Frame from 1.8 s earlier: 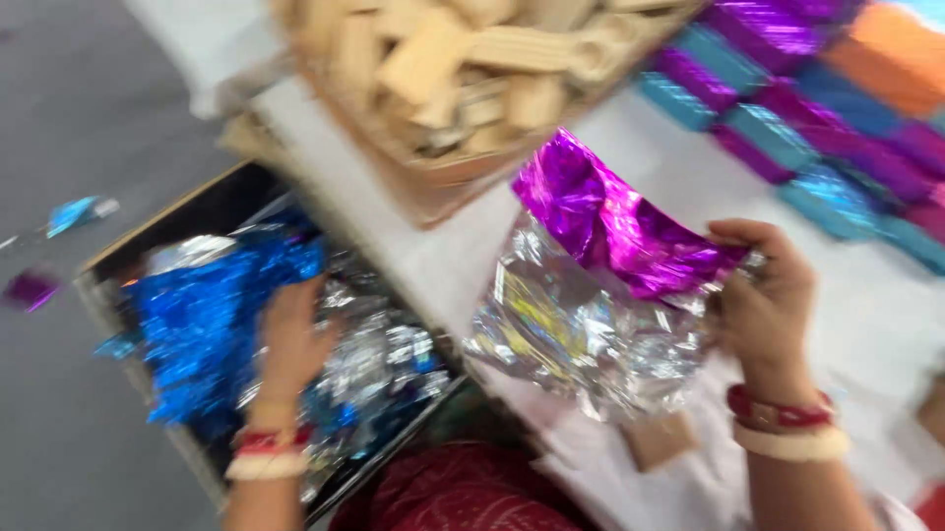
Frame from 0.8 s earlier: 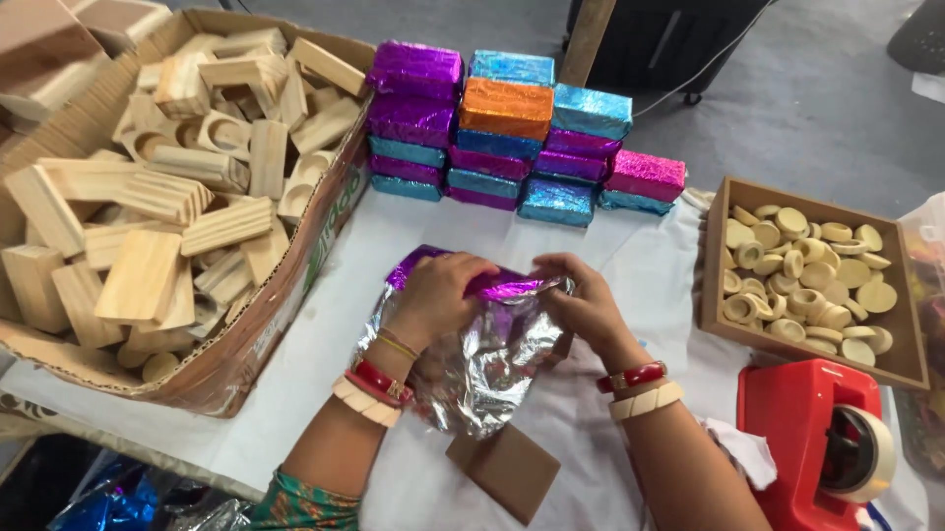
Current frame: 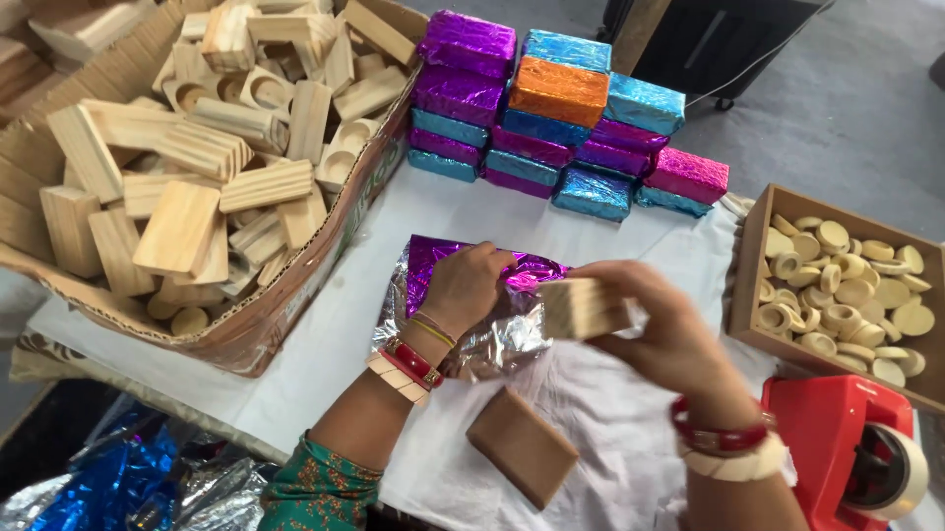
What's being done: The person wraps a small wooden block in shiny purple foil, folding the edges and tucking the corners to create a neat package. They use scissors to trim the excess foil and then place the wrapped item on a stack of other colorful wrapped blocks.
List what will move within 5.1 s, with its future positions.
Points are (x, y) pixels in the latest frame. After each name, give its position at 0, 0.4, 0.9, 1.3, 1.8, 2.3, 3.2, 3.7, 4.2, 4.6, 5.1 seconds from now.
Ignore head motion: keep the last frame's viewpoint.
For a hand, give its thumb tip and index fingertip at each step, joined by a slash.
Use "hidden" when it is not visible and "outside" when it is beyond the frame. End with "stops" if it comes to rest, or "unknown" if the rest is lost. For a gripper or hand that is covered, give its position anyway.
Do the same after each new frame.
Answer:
purple and silver foil sheet: (475, 307) (480, 310) (491, 292) (515, 288) (569, 299) (533, 273) (541, 264) (548, 260) (528, 291) (527, 293) (532, 269)
small wooden block: (583, 308) (510, 325) (516, 299) (525, 299) (574, 328) (539, 296) (550, 278) (548, 284) (540, 309) (534, 315) (546, 302)
left hand: (498, 270)/(512, 262) (498, 277)/(510, 256) (482, 322)/(519, 263) (501, 313)/(521, 264) (549, 353)/(558, 302) (523, 326)/(527, 259) (551, 376)/(544, 326) (492, 335)/(508, 336) (530, 388)/(527, 392) (529, 407)/(525, 407) (535, 325)/(531, 318)
right hand: (581, 344)/(580, 272) (510, 356)/(504, 298) (543, 298)/(561, 269) (605, 262)/(637, 223) (654, 245)/(703, 215) (549, 329)/(554, 271) (554, 310)/(571, 266) (554, 309)/(570, 264) (556, 336)/(552, 285) (549, 342)/(546, 286) (586, 359)/(565, 311)

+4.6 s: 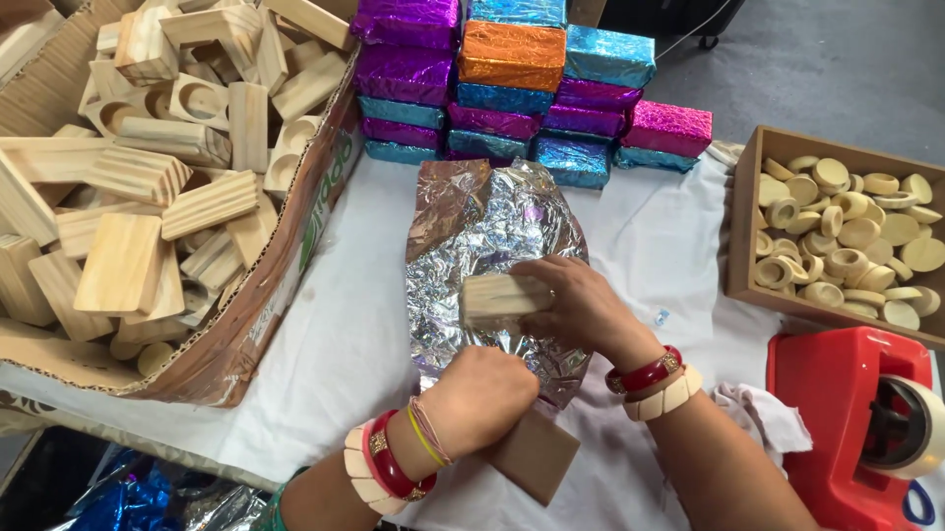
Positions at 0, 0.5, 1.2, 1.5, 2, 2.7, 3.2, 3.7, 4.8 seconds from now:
purple and silver foil sheet: (498, 277) (493, 255) (489, 256) (489, 252) (493, 252) (491, 253) (489, 262) (487, 259) (486, 255)
left hand: (511, 396)/(507, 396) (502, 314)/(499, 306) (443, 253)/(425, 243) (506, 295)/(500, 276) (506, 304)/(497, 271) (500, 336)/(498, 279) (493, 322)/(490, 293) (489, 305)/(486, 281) (509, 323)/(495, 271)
right hand: (525, 326)/(515, 268) (559, 344)/(533, 296) (552, 254)/(549, 240) (547, 258)/(546, 240) (562, 245)/(571, 212) (517, 323)/(514, 279) (540, 317)/(524, 286) (536, 314)/(524, 278) (536, 297)/(539, 281)

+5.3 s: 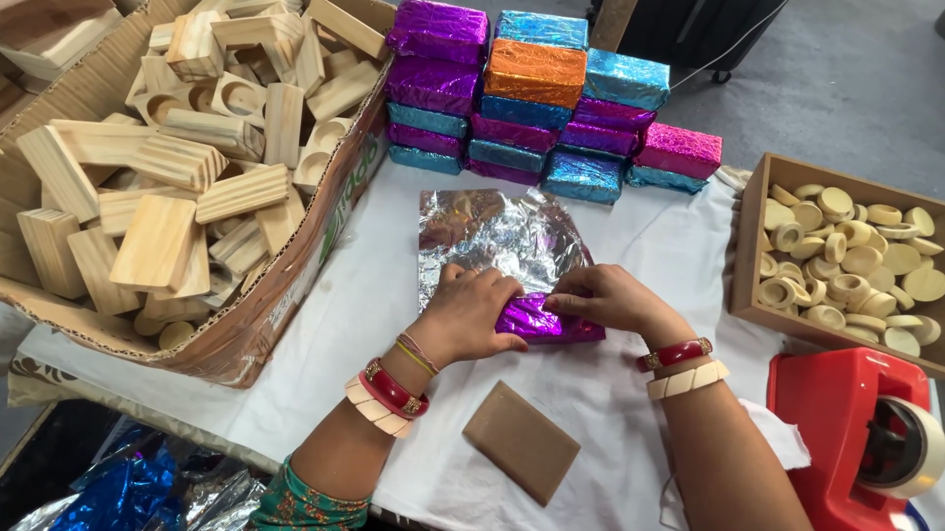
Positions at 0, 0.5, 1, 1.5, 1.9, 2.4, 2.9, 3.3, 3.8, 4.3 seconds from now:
purple and silver foil sheet: (508, 271) (513, 268) (502, 272) (507, 280) (513, 322) (554, 351) (551, 348) (541, 353) (537, 346) (524, 346)
left hand: (526, 352)/(515, 294) (515, 348)/(507, 297) (524, 360)/(511, 281) (492, 260)/(456, 188) (490, 289)/(489, 286) (500, 362)/(504, 351) (495, 379)/(498, 373) (530, 393)/(517, 365) (532, 390)/(507, 370) (563, 415)/(563, 381)
right hand: (550, 302)/(556, 303) (601, 259)/(609, 261) (515, 221)/(503, 197) (552, 205)/(552, 188) (584, 292)/(579, 265) (615, 365)/(605, 350) (619, 372)/(605, 370) (625, 377)/(609, 383) (608, 419)/(594, 385) (586, 408)/(576, 394)

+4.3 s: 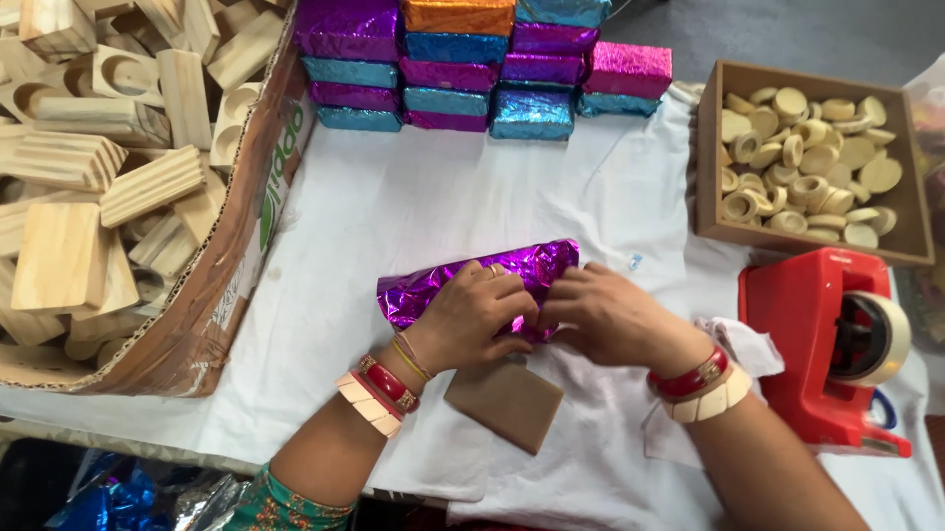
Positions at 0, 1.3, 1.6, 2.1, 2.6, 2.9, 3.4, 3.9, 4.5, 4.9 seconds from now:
purple and silver foil sheet: (480, 292) (478, 298) (476, 299) (478, 298) (481, 292) (478, 294) (480, 302) (501, 272) (533, 281) (541, 283)
left hand: (529, 354)/(524, 320) (516, 324)/(508, 329) (511, 333)/(510, 338) (519, 341)/(512, 342) (518, 344)/(516, 348) (519, 346)/(515, 348) (498, 295)/(505, 263) (490, 274)/(480, 221) (462, 223)/(525, 260) (549, 338)/(516, 216)
right hand: (550, 343)/(539, 330) (586, 323)/(573, 321) (599, 313)/(594, 309) (570, 314)/(587, 328) (579, 284)/(579, 293) (605, 249)/(603, 256) (538, 308)/(525, 278) (570, 290)/(551, 240) (582, 266)/(573, 235) (560, 272)/(573, 199)

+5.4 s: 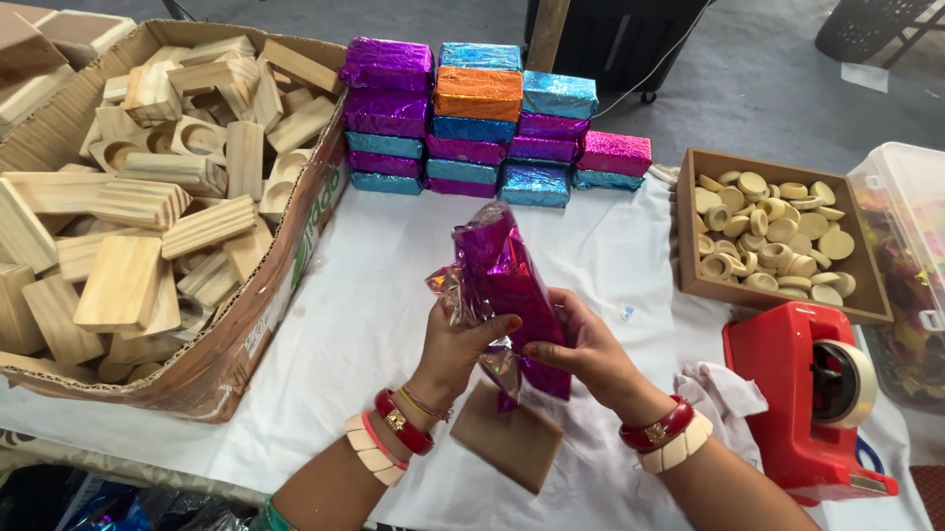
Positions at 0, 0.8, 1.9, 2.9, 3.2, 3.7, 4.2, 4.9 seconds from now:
purple and silver foil sheet: (506, 302) (522, 347) (517, 345) (507, 334) (509, 331) (508, 334) (506, 346) (507, 347)
left hand: (513, 321)/(504, 285) (488, 369)/(495, 298) (465, 354)/(454, 332) (507, 344)/(516, 291) (506, 334)/(506, 279) (498, 319)/(506, 306) (502, 368)/(507, 361) (494, 358)/(500, 341)
right hand: (532, 349)/(531, 295) (554, 346)/(544, 312) (593, 324)/(577, 306) (516, 406)/(510, 399) (522, 414)/(514, 404) (521, 422)/(503, 406) (514, 416)/(506, 404) (549, 437)/(529, 408)

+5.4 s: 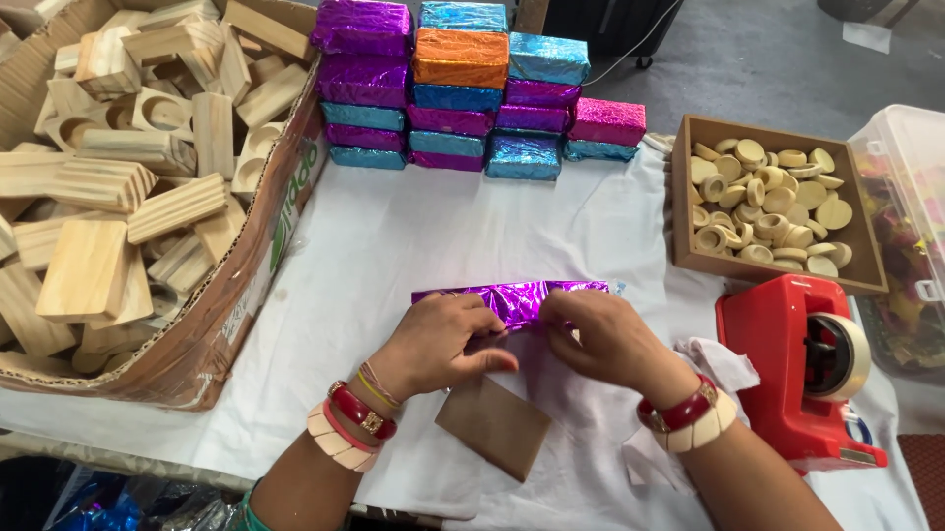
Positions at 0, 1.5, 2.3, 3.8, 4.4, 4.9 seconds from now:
purple and silver foil sheet: (514, 307) (508, 303) (508, 302) (511, 291) stops
left hand: (515, 365)/(495, 337) (472, 287)/(460, 289) (518, 326)/(531, 310) (495, 305)/(506, 283) (493, 304)/(501, 271) (505, 311)/(513, 287)
right hand: (554, 337)/(548, 320) (549, 288)/(563, 284) (551, 290)/(570, 285) (550, 319)/(530, 281) (519, 303)/(517, 270) (527, 319)/(525, 300)

